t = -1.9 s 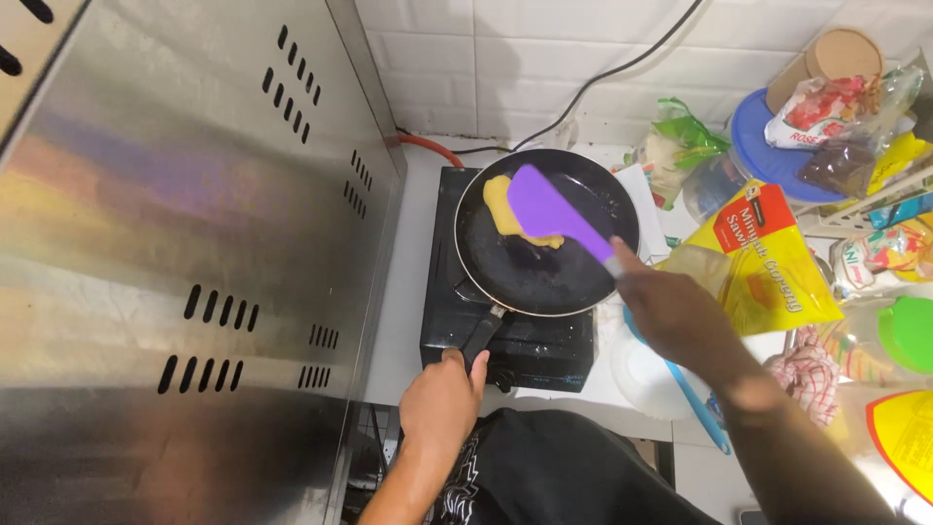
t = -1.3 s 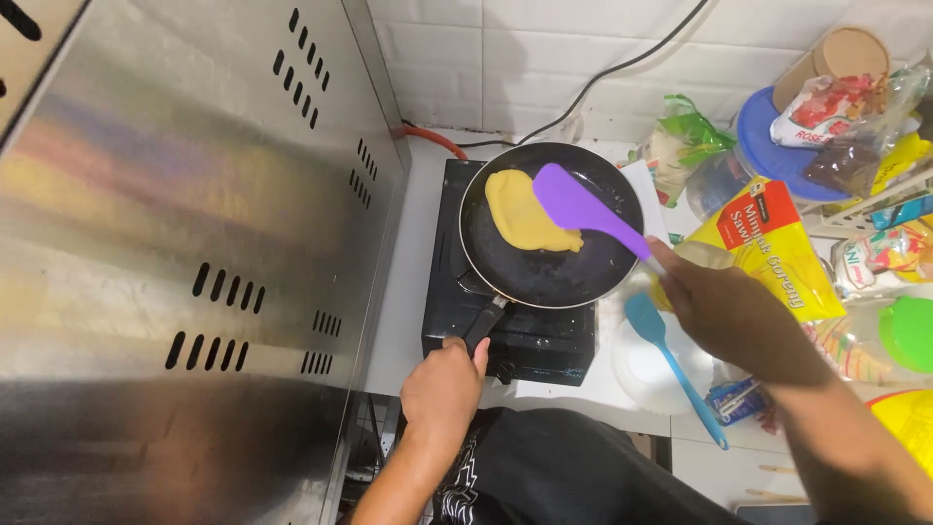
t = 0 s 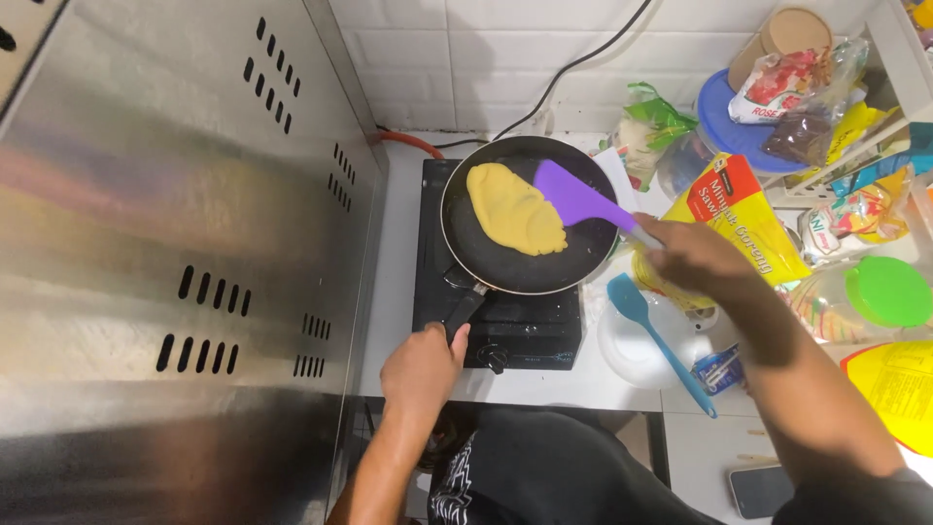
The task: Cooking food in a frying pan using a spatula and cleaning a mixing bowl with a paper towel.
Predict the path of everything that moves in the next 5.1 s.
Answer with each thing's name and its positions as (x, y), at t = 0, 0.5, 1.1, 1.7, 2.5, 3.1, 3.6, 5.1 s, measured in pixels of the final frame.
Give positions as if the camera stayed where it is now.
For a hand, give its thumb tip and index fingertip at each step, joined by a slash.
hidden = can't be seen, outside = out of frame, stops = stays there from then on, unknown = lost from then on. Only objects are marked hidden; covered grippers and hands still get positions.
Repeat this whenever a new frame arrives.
purple spatula: (598, 207) (541, 235) (562, 156) (540, 239) (534, 237) (522, 246) (504, 262) (533, 257)
yellow dough lump: (515, 210) (495, 218) (508, 212) (501, 228) (481, 229) (475, 229) (464, 239) (515, 194)
left hand: (465, 328)/(437, 352) (462, 322)/(436, 350) (450, 314)/(421, 342) (444, 312)/(420, 338) (458, 323)/(432, 345) stops
right hand: (647, 246)/(638, 223) (605, 306)/(589, 276) (641, 157)/(622, 166) (620, 258)/(587, 246) (578, 296)/(585, 284) (552, 311)/(552, 282) (563, 335)/(541, 296) (602, 296)/(585, 320)

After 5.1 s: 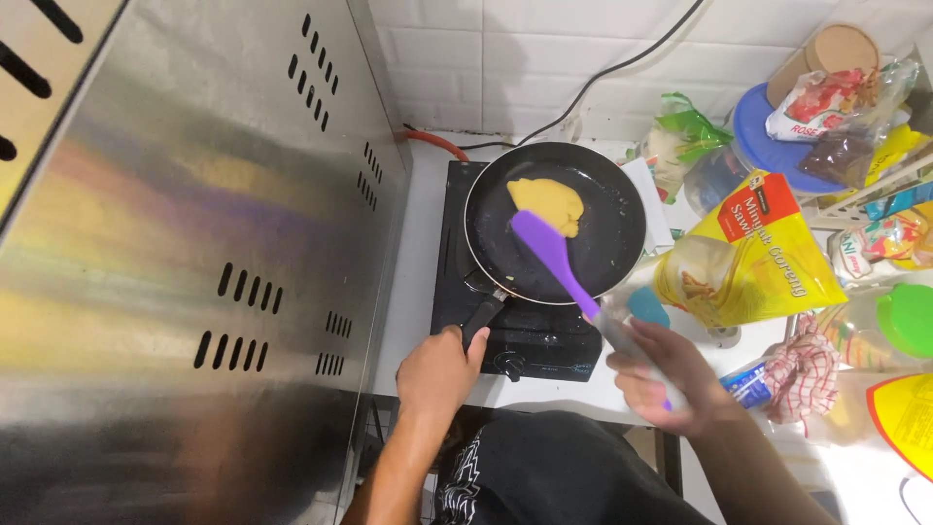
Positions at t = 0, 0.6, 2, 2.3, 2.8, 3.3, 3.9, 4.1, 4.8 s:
black frying pan: (555, 223) (558, 225) (560, 226) (560, 230) (564, 230) (562, 226) (550, 228) (546, 230) (536, 230)
purple spatula: (563, 268) (613, 206) (564, 226) (556, 239) (578, 239) (654, 216) (556, 268) (637, 220) (526, 287)
yellow dough lump: (548, 204) (553, 209) (523, 233) (523, 237) (523, 236) (532, 228) (495, 239) (503, 244) (475, 234)
left hand: (484, 331)/(456, 356) (485, 334)/(458, 358) (482, 332)/(454, 354) (483, 332)/(453, 353) (488, 333)/(458, 354) (485, 331)/(455, 360) (466, 326)/(437, 350) (464, 330)/(434, 356) (479, 349)/(451, 371)
right hand: (632, 313)/(614, 336) (659, 280)/(658, 265) (630, 286)/(612, 254) (622, 289)/(603, 257) (631, 286)/(618, 256) (709, 253)/(697, 226) (644, 322)/(598, 292) (730, 264)/(697, 234) (573, 307)/(553, 310)

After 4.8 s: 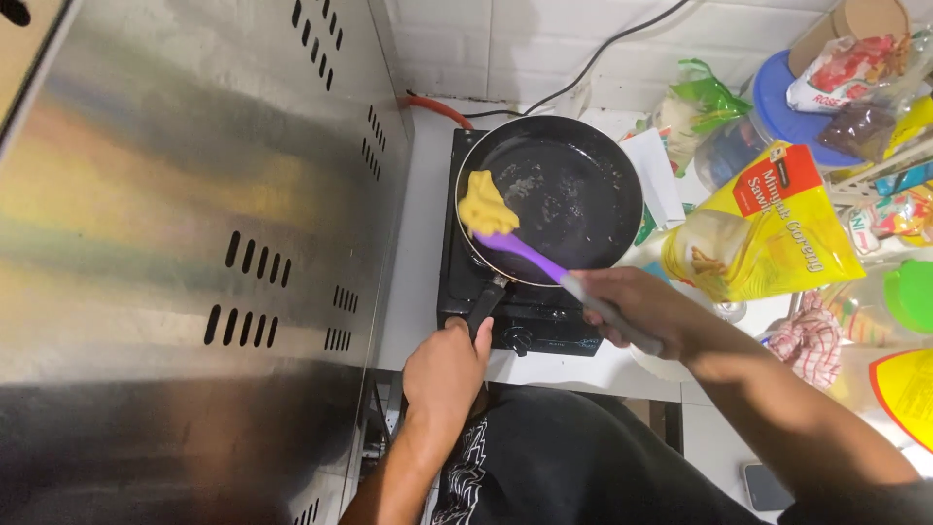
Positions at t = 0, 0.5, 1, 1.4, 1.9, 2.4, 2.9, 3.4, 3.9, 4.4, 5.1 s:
purple spatula: (538, 261) (612, 200) (597, 197) (573, 186) (572, 174) (547, 216) (828, 162) (766, 182) (650, 175) (552, 215) (539, 152)
yellow dough lump: (485, 206) (531, 189) (524, 192) (526, 189) (529, 193) (527, 188) (531, 189) (531, 189) (531, 189) (493, 211) (487, 214)
left hand: (488, 324)/(459, 347) (487, 323)/(456, 348) (481, 321)/(452, 347) (481, 320)/(454, 346) (480, 320)/(454, 347) (477, 316)/(452, 343) (478, 316)/(451, 346) (479, 316)/(450, 343) (482, 322)/(447, 339) (458, 337)/(447, 347) (432, 325)/(431, 339)
right hand: (587, 282)/(564, 285) (662, 288)/(645, 273) (649, 234)/(645, 218) (624, 242)/(611, 211) (636, 235)/(632, 220) (620, 253)/(592, 231) (893, 318)/(760, 240) (723, 286)/(745, 327) (691, 216)/(730, 233) (626, 247)/(636, 254) (608, 143)/(618, 128)

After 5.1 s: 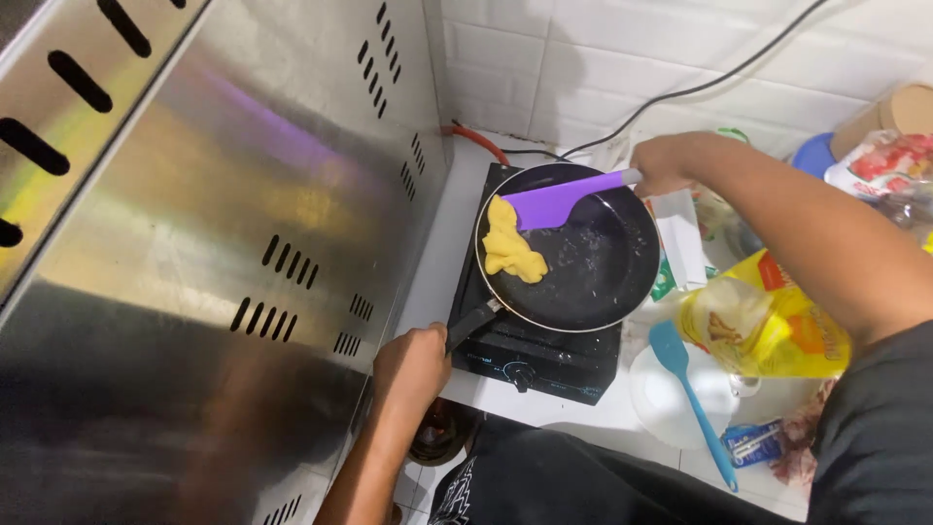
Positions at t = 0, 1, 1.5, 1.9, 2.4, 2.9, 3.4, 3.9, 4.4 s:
purple spatula: (567, 195) (581, 277) (575, 276) (588, 243) (603, 262) (614, 243) (657, 213) (575, 278) (599, 286)
yellow dough lump: (509, 246) (526, 286) (541, 267) (546, 273) (550, 266) (555, 258) (565, 254) (540, 269) (533, 264)
right hand: (635, 197)/(648, 184) (629, 295)/(663, 319) (627, 292)/(661, 345) (644, 257)/(677, 321) (648, 271)/(686, 316) (655, 254)/(689, 296) (693, 236)/(721, 294) (638, 333)/(647, 335) (647, 306)/(663, 354)

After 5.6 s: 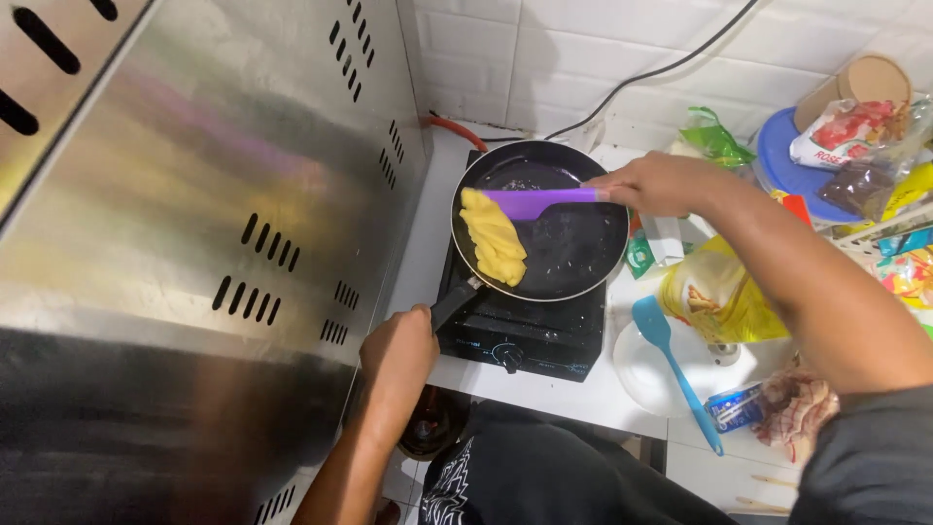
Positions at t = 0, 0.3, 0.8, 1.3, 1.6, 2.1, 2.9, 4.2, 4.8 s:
purple spatula: (545, 200) (547, 263) (616, 238) (550, 272) (571, 274) (626, 221) (579, 230) (602, 211) (594, 221)
yellow dough lump: (493, 238) (491, 251) (497, 252) (495, 232) (538, 199) (540, 208) (518, 211) stops
left hand: (424, 335)/(419, 338) (422, 335)/(419, 341) (452, 319)/(422, 343) (473, 332)/(445, 353) (472, 331)/(442, 353) (469, 340)/(447, 323) (464, 347)/(453, 311) stops
right hand: (595, 190)/(584, 188) (627, 288)/(603, 272) (697, 247)/(657, 238) (604, 300)/(576, 298) (623, 327)/(578, 325) (664, 320)/(682, 264) (626, 282)/(610, 254) (654, 277)/(649, 265) (637, 283)/(629, 250)

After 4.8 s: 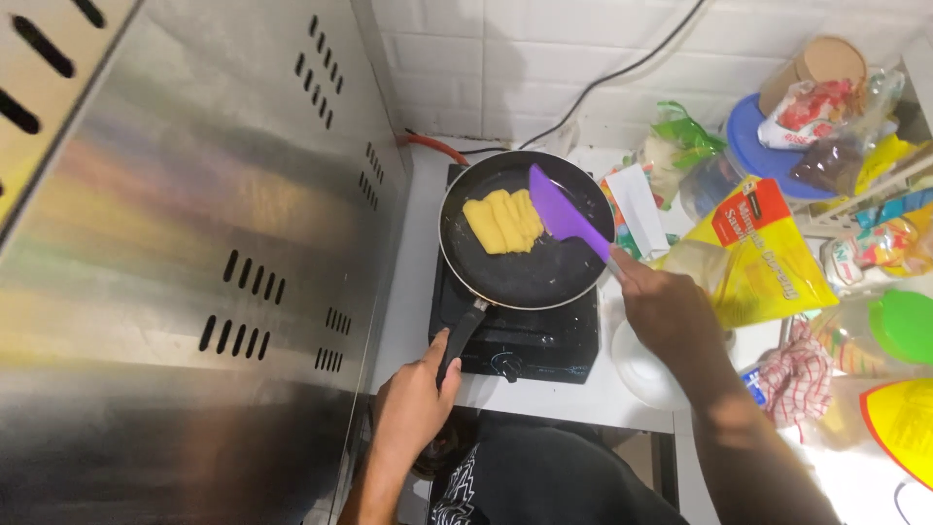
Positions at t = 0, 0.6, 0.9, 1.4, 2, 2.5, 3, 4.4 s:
purple spatula: (577, 225) (533, 235) (522, 240) (521, 229) (620, 238) (518, 243) (588, 208) (592, 230)
yellow dough lump: (503, 220) (498, 217) (504, 217) (502, 224) (502, 226) (479, 227) (487, 229) (496, 245)
right hand: (627, 282)/(615, 249) (576, 291)/(566, 256) (571, 297)/(556, 261) (584, 281)/(565, 249) (669, 285)/(661, 264) (555, 299)/(555, 278) (674, 263)/(642, 222) (671, 282)/(655, 255)

